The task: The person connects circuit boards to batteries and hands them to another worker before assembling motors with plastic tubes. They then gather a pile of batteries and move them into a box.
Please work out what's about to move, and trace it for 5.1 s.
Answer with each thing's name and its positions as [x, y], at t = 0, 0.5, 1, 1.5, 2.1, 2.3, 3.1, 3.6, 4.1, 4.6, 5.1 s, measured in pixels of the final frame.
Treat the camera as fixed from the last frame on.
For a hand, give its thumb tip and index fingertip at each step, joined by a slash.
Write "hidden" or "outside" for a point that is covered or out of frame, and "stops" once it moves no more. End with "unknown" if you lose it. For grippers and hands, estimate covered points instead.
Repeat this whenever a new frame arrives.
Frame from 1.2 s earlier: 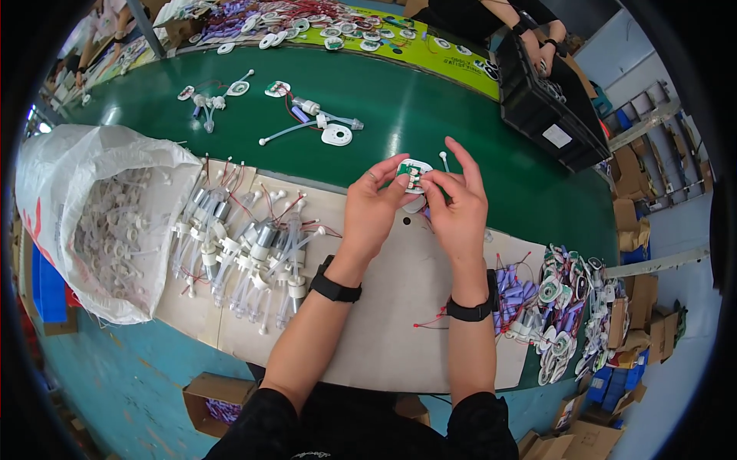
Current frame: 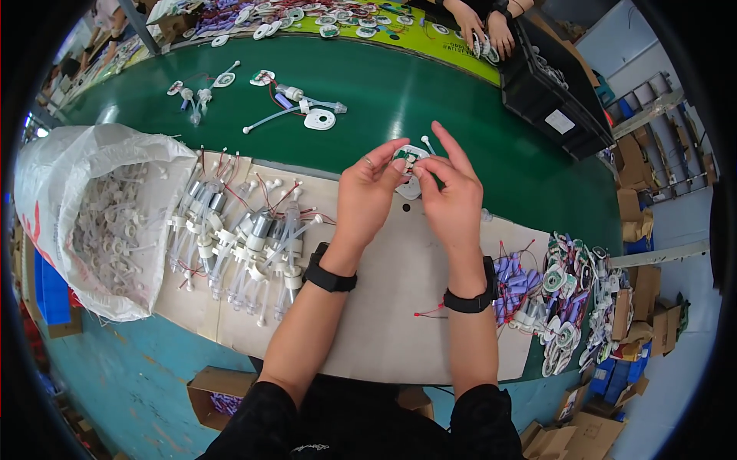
pump assembly with circuit board, battery and white cover: [410, 168] [408, 162] [407, 122] [364, 111] [351, 104] stops
bunch of purple batteries with red wires: [514, 285] [514, 285] [514, 285] [514, 285] [489, 288] [499, 294] [452, 301] [449, 299] [455, 301] [487, 286] [490, 250]
left hand: [404, 161]/[404, 140] [406, 159]/[406, 141] [399, 59]/[401, 50] [389, 94]/[373, 78] [448, 326]/[500, 258] [445, 313]/[480, 261] [397, 323]/[433, 249] [429, 341]/[450, 269] [442, 317]/[469, 269] [473, 306]/[505, 234] [482, 276]/[498, 199]
right hand: [424, 169]/[422, 163] [425, 167]/[423, 161] [590, 186]/[599, 165] [674, 323]/[688, 296] [490, 280]/[517, 266] [463, 283]/[489, 266] [507, 285]/[517, 263] [437, 307]/[476, 272] [452, 295]/[474, 265] [518, 270]/[509, 237] [528, 227]/[499, 201]

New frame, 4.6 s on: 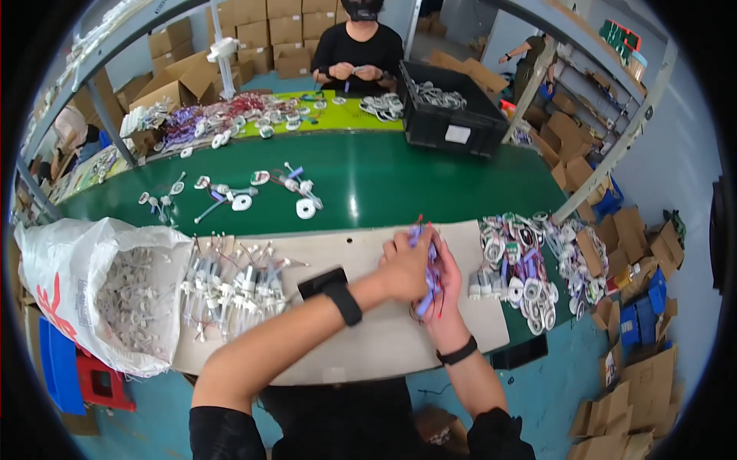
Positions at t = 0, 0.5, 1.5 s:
bunch of purple batteries with red wires: [428, 269] [412, 238] [412, 119]
left hand: [425, 289]/[428, 228] [408, 254]/[403, 201] [233, 350]/[198, 333]
right hand: [444, 245]/[429, 227] [435, 212]/[405, 203] [419, 104]/[408, 94]

